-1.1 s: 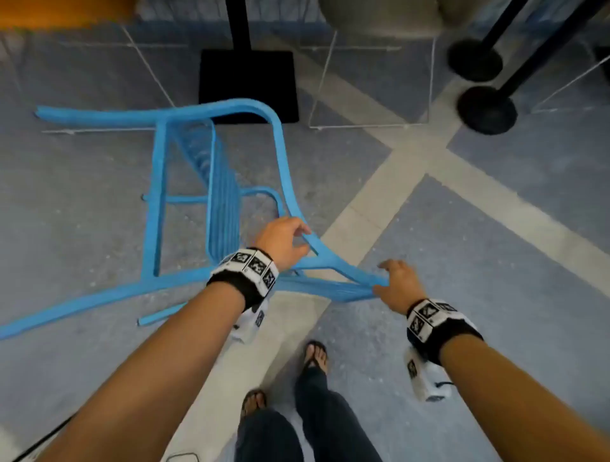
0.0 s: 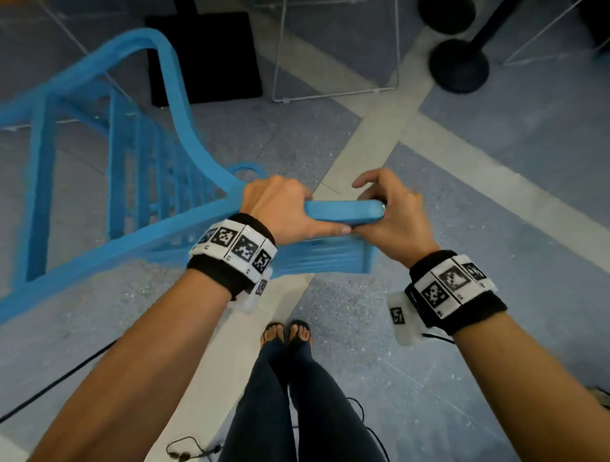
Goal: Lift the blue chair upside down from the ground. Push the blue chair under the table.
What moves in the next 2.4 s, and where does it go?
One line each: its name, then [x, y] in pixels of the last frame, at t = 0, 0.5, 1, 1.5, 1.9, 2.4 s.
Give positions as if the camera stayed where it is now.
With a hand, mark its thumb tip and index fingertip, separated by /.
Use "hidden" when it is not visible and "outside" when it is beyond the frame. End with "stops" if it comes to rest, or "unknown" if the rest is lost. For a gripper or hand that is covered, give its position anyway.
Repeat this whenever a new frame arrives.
blue slatted chair: [172, 195] [136, 230] outside outside outside outside
left hand: [355, 228]/[302, 222] [351, 199]/[270, 230] unknown
right hand: [343, 225]/[354, 187] [336, 272]/[364, 272] [314, 378]/[388, 383] outside outside outside

